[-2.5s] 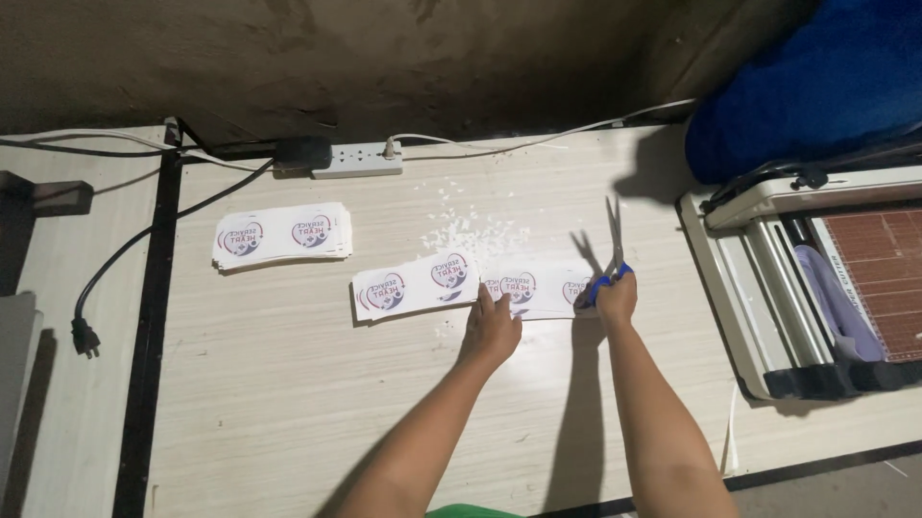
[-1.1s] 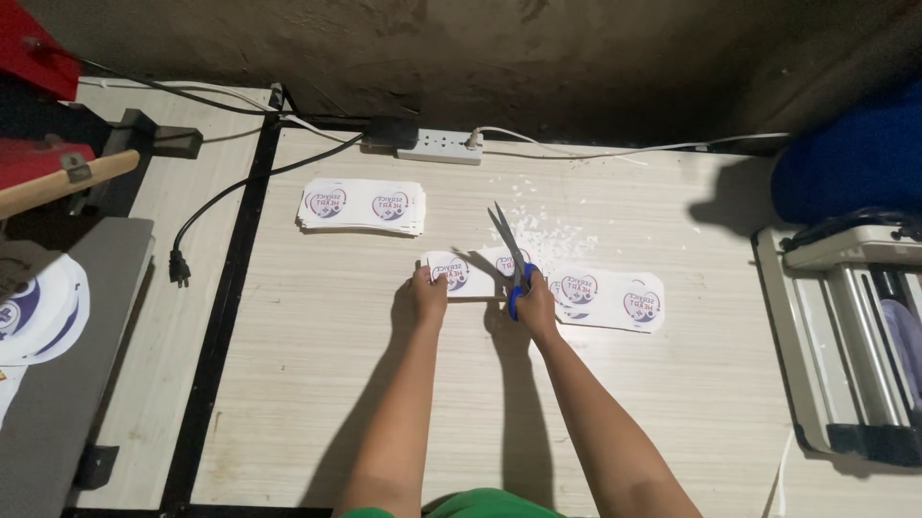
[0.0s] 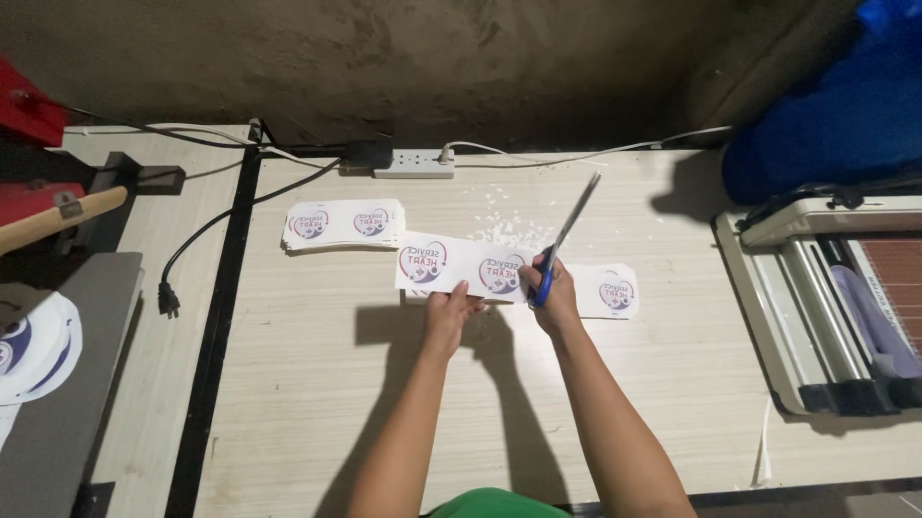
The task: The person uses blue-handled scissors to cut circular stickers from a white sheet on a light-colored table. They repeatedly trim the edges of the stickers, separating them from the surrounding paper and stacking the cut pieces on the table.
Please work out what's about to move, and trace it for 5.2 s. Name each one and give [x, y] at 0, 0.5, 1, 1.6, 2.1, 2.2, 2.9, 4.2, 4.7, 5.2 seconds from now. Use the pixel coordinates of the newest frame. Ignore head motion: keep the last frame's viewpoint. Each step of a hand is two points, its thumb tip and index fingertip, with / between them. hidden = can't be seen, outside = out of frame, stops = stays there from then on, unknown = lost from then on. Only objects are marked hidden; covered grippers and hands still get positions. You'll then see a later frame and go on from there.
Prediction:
blue-handled scissors: [555, 253] [541, 291] [547, 291] [553, 289] [552, 284] [552, 283] [558, 263] [554, 291] [553, 292] [549, 272]
white sheet with two round logos: [461, 268] [452, 257] [453, 258] [467, 278] [481, 283] [481, 283] [495, 299] [462, 255] [461, 252] [474, 282]
left hand: [464, 280]/[471, 279] [451, 270]/[461, 271] [452, 270]/[462, 271] [451, 275]/[450, 264] [466, 280]/[467, 268] [467, 281]/[468, 269] [480, 291]/[477, 277] [448, 264]/[459, 265] [448, 264]/[456, 263] [459, 269]/[460, 263]
right hand: [524, 270]/[536, 265] [556, 330]/[533, 327] [551, 327]/[545, 324] [558, 321]/[550, 322] [553, 315]/[552, 317] [551, 314]/[555, 317] [540, 289]/[545, 291] [567, 327]/[550, 324] [556, 325]/[556, 327] [559, 306]/[545, 303]

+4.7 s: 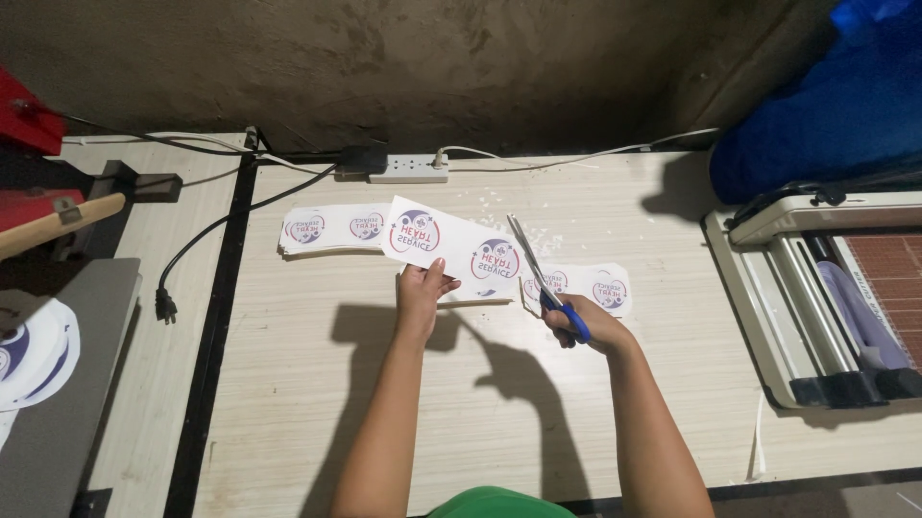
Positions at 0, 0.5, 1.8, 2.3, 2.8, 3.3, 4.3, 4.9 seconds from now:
blue-handled scissors: [545, 285] [540, 265] [580, 205] [641, 237] [626, 248] [606, 239] [488, 257] [549, 243]
white sheet with two round logos: [454, 248] [467, 276] [516, 262] [571, 250] [572, 253] stops
white sheet with two round logos: [458, 288] [458, 288] [458, 288] [458, 288] [458, 288] [458, 288] [463, 266] [486, 224]
left hand: [440, 259]/[449, 258] [452, 264]/[452, 259] [497, 268]/[492, 253] [527, 255]/[528, 242] [538, 268]/[532, 259] [512, 256]/[505, 244] [430, 263]/[417, 256] [465, 215]/[464, 212]
right hand: [548, 316]/[549, 320] [549, 298]/[537, 296] [562, 231]/[566, 227] [618, 253]/[621, 253] [620, 265]/[628, 259] [596, 262]/[608, 251] [499, 281]/[500, 267] [529, 262]/[535, 259]

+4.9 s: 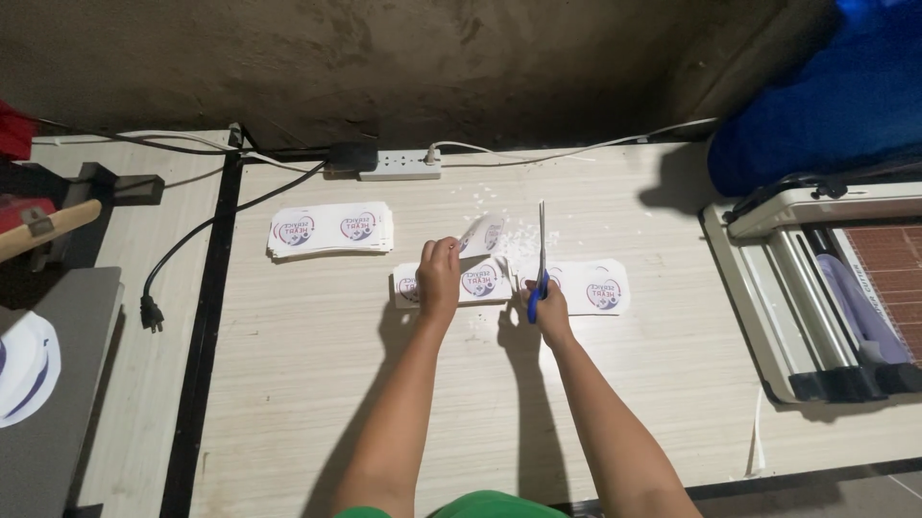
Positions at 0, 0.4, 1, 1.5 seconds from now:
blue-handled scissors: [543, 269] [554, 254] [571, 246] [540, 265]
white sheet with two round logos: [477, 242] [474, 238] [485, 252] [455, 238]
left hand: [455, 246]/[454, 242] [449, 258]/[451, 251] [466, 269]/[474, 272] [462, 252]/[472, 258]
right hand: [522, 289]/[529, 284] [528, 267]/[535, 263] [540, 262]/[552, 257] [538, 293]/[528, 294]

